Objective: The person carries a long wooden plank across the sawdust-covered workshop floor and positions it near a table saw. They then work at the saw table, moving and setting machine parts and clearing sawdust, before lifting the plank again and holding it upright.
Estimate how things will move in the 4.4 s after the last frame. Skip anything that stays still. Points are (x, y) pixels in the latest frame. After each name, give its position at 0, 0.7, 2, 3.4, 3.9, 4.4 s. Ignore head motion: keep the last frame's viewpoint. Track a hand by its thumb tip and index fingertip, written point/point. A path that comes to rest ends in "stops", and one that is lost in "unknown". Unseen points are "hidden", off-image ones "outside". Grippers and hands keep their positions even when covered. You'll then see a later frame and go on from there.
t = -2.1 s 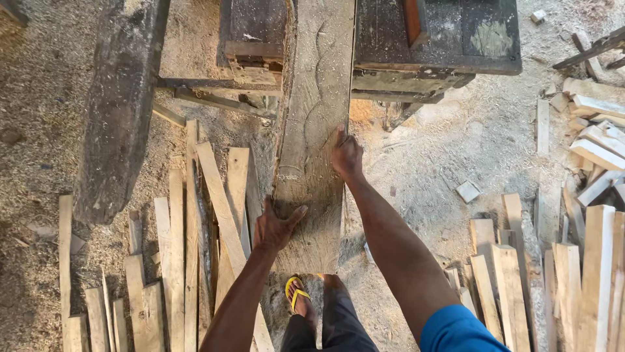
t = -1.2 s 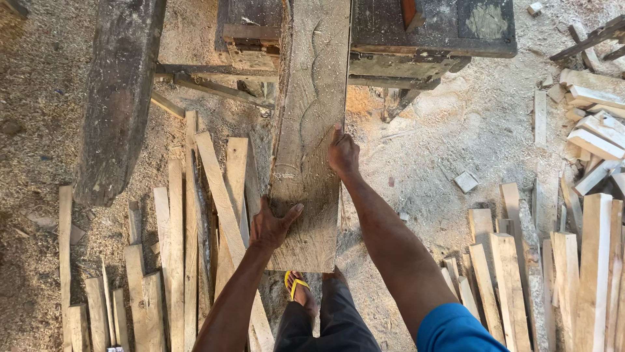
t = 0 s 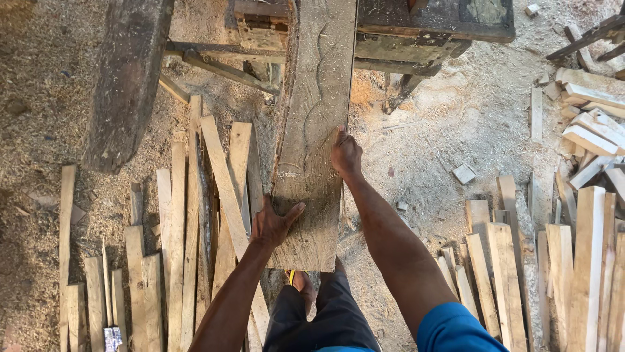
long wide wooden plank: (315, 127) (305, 150) (306, 203) (298, 312) (290, 350) outside
left hand: (305, 207)/(262, 193) (297, 236)/(256, 217) (295, 292)/(250, 268) outside/(240, 349) outside outside
right hand: (343, 124)/(335, 150) (335, 148)/(329, 173) (335, 197)/(330, 220) (331, 284)/(327, 297) (325, 316)/(323, 324) (321, 345)/outside

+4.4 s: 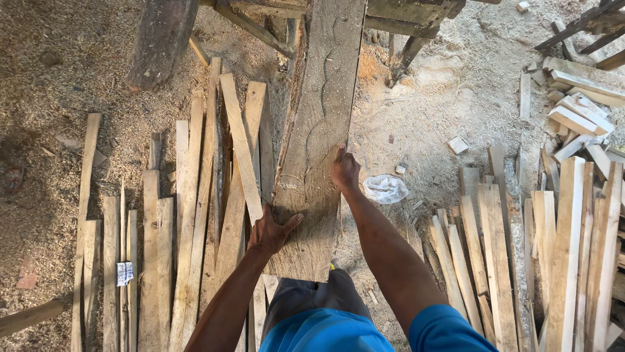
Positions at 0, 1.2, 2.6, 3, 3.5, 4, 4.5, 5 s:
long wide wooden plank: (320, 127) (315, 158) (326, 60) outside outside stops
thin wooden offcut strip: hidden hidden (407, 17) outside outside outside outside outside
left hand: (302, 218)/(264, 203) (290, 291)/(253, 266) (312, 116)/(289, 135) outside outside outside outside outside
right hand: (341, 138)/(336, 163) (330, 205)/(326, 223) (410, 62)/(414, 61) outside (491, 57)/(497, 57) outside outside outside

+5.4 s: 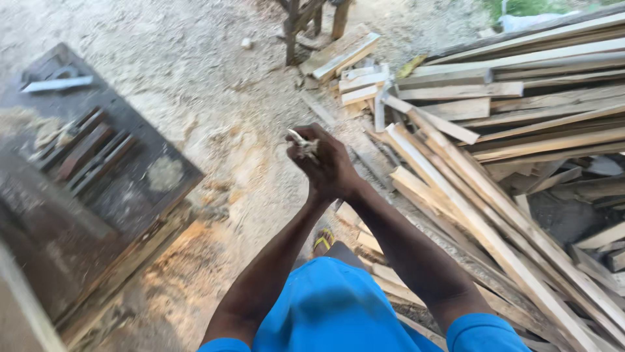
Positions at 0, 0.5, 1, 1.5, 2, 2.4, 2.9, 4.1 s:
long wide wooden plank: (19, 308) (19, 308) (19, 308) (19, 308) (19, 308) (19, 308) (19, 308) outside
thin wooden offcut strip: (309, 156) (337, 54) (316, 20) outside hidden hidden hidden hidden
left hand: (339, 155)/(341, 140) (346, 78)/(337, 62) (296, 34)/(309, 37) outside outside outside outside outside
right hand: (293, 154)/(294, 132) (335, 55)/(339, 39) (297, 30)/(293, 26) outside outside outside outside outside

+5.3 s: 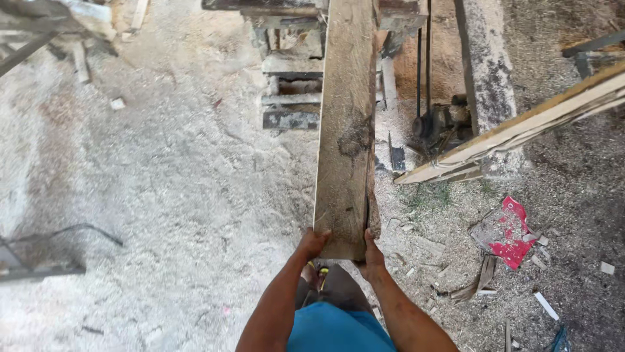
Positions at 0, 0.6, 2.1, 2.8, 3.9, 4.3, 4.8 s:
long wide wooden plank: (348, 117) (345, 194) (327, 295) (335, 272) (329, 242) (329, 235) (329, 227)
left hand: (334, 229)/(316, 227) (333, 304)/(313, 299) outside outside (321, 346)/(303, 339) (320, 341)/(304, 335) (320, 332)/(303, 325)
right hand: (367, 226)/(356, 232) (373, 303)/(359, 308) outside outside (359, 347)/(345, 348) (358, 341)/(342, 340) (357, 331)/(341, 330)

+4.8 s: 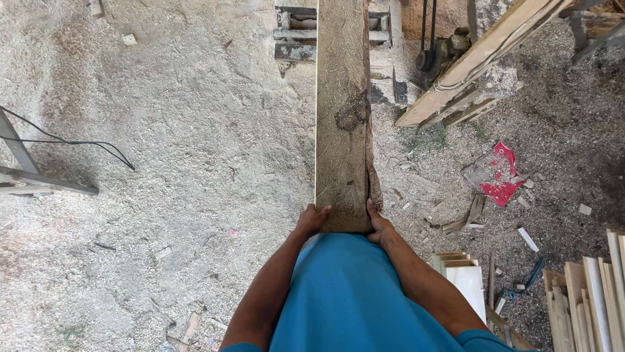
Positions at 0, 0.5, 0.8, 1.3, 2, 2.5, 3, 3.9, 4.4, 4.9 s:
long wide wooden plank: (344, 108) (342, 94) (341, 91) (344, 78) (344, 77) (342, 71) (342, 62) (342, 45) (341, 34) (341, 21)
left hand: (331, 205)/(315, 208) (329, 198)/(315, 201) (328, 193)/(315, 198) (330, 189)/(316, 194) (332, 189)/(316, 192) (330, 179)/(316, 185) (328, 165)/(317, 174) (326, 145)/(318, 158) (326, 134)/(315, 144) (326, 123)/(316, 134)
right hand: (367, 191)/(350, 204) (365, 183)/(348, 196) (364, 178)/(350, 194) (368, 171)/(353, 187) (367, 170)/(350, 186) (366, 160)/(351, 178) (366, 150)/(352, 169) (364, 129)/(351, 150) (363, 117)/(349, 137) (363, 106)/(351, 127)

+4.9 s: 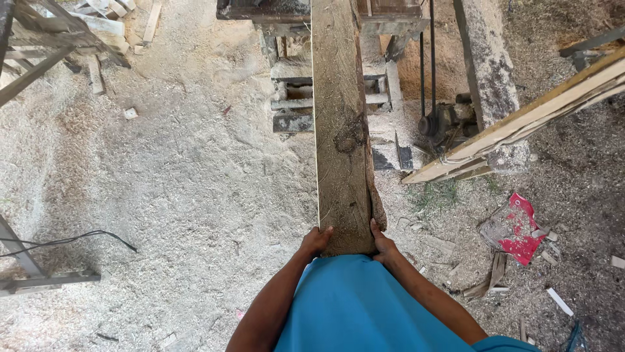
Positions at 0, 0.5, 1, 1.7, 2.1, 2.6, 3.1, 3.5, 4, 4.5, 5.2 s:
long wide wooden plank: (341, 121) (340, 107) (339, 94) (339, 85) (339, 74) (337, 66) (337, 72) (337, 64) (338, 56) (337, 49) (335, 36)
left hand: (333, 227)/(322, 233) (332, 212)/(321, 221) (332, 196)/(323, 207) (331, 184)/(320, 194) (330, 172)/(320, 185) (331, 167)/(319, 176) (327, 163)/(322, 182) (326, 155)/(320, 176) (326, 144)/(320, 165) (327, 137)/(320, 155) (331, 126)/(319, 145)
right hand: (371, 213)/(359, 226) (369, 197)/(355, 211) (369, 184)/(359, 202) (366, 169)/(354, 185) (366, 156)/(356, 175) (365, 153)/(350, 169) (365, 154)/(350, 172) (365, 145)/(350, 162) (364, 135)/(349, 153) (363, 126)/(347, 144) (361, 114)/(348, 131)

